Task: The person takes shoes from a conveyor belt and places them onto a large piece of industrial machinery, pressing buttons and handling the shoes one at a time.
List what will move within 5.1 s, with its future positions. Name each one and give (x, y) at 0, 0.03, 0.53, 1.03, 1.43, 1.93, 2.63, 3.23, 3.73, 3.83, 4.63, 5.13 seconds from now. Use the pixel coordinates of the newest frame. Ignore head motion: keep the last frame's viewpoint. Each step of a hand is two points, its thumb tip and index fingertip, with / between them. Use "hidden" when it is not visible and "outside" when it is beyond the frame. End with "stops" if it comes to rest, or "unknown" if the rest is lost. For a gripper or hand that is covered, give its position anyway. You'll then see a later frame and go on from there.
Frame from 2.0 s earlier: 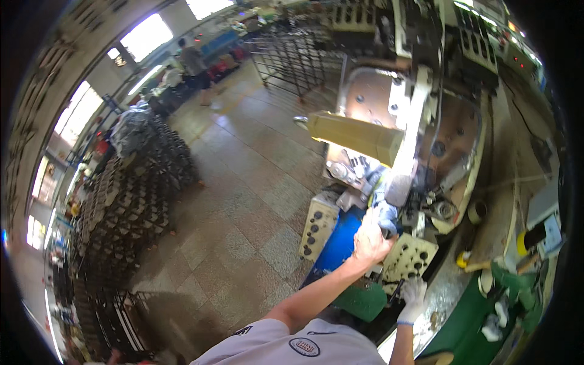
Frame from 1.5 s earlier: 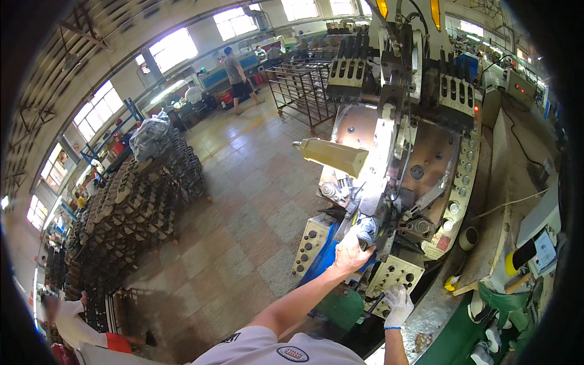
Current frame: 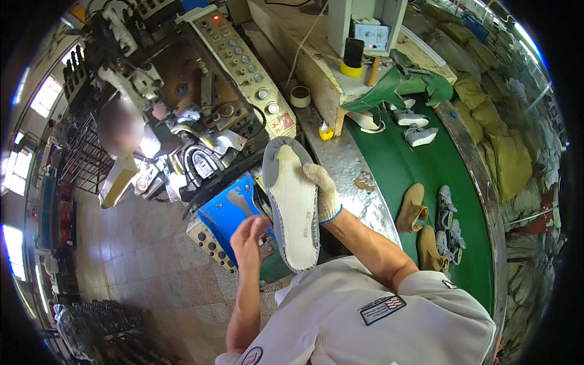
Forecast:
grey sneaker: (292, 203) (296, 204) (330, 191) (392, 158) hidden hidden hidden hidden hidden hidden hidden (410, 195)
left hand: (259, 220)/(265, 215) (256, 214)/(260, 208) (317, 182)/(318, 171) (261, 211)/(250, 211) (262, 229)/(257, 234) (269, 223)/(264, 225) (273, 230)/(270, 231) (270, 222)/(265, 222) (262, 223)/(260, 226) (261, 224)/(259, 228) (245, 240)/(241, 243) (258, 235)/(253, 230)
right hand: (312, 166)/(287, 160) (314, 169)/(290, 162) (341, 170)/(324, 154) (376, 155)/(381, 155) (391, 177)/(394, 171) (285, 214)/(282, 203) (262, 244)/(257, 235) (215, 315)/(203, 310) (264, 232)/(251, 220) (263, 231)/(251, 219) (243, 248)/(232, 241) (265, 243)/(258, 229)

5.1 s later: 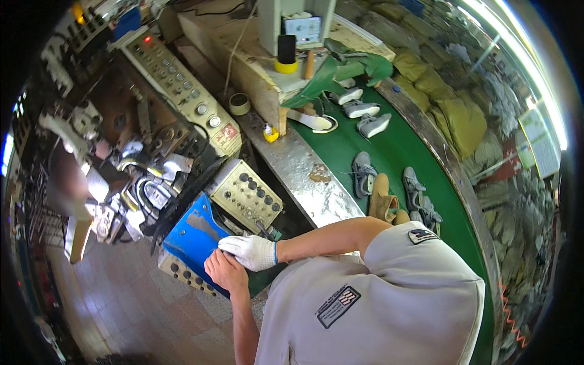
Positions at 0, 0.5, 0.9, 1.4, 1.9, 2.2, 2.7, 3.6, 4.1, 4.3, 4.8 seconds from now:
tan suede boot: (311, 120) (311, 120) (311, 120) (311, 120) (311, 120) (311, 120) (313, 126) (319, 128) (237, 181) (208, 211) (158, 216)
left hand: (226, 253)/(219, 249) (220, 254)/(213, 249) (221, 255)/(213, 248) (214, 246)/(206, 253) (204, 250)/(203, 262) (212, 243)/(209, 255) (217, 236)/(216, 252) (218, 245)/(219, 259) (206, 193)/(210, 190) (186, 219)/(188, 220) (162, 225)/(155, 223)
right hand: (234, 259)/(223, 247) (229, 261)/(220, 250) (228, 254)/(219, 238) (316, 166)/(315, 166) (302, 133)/(300, 141) (289, 125)/(290, 129) (303, 127)/(301, 133) (326, 140)/(317, 140) (253, 184)/(243, 193) (229, 202)/(222, 215) (179, 200)/(176, 206)

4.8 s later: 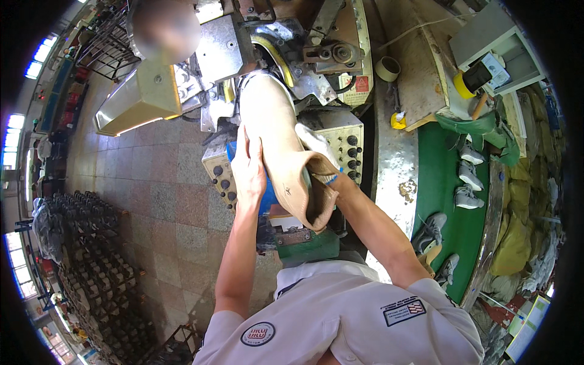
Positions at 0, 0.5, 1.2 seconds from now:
tan suede boot: (283, 151) (271, 139) (267, 139)
left hand: (256, 138)/(245, 126) (252, 129)/(253, 122) (253, 139)/(271, 139)

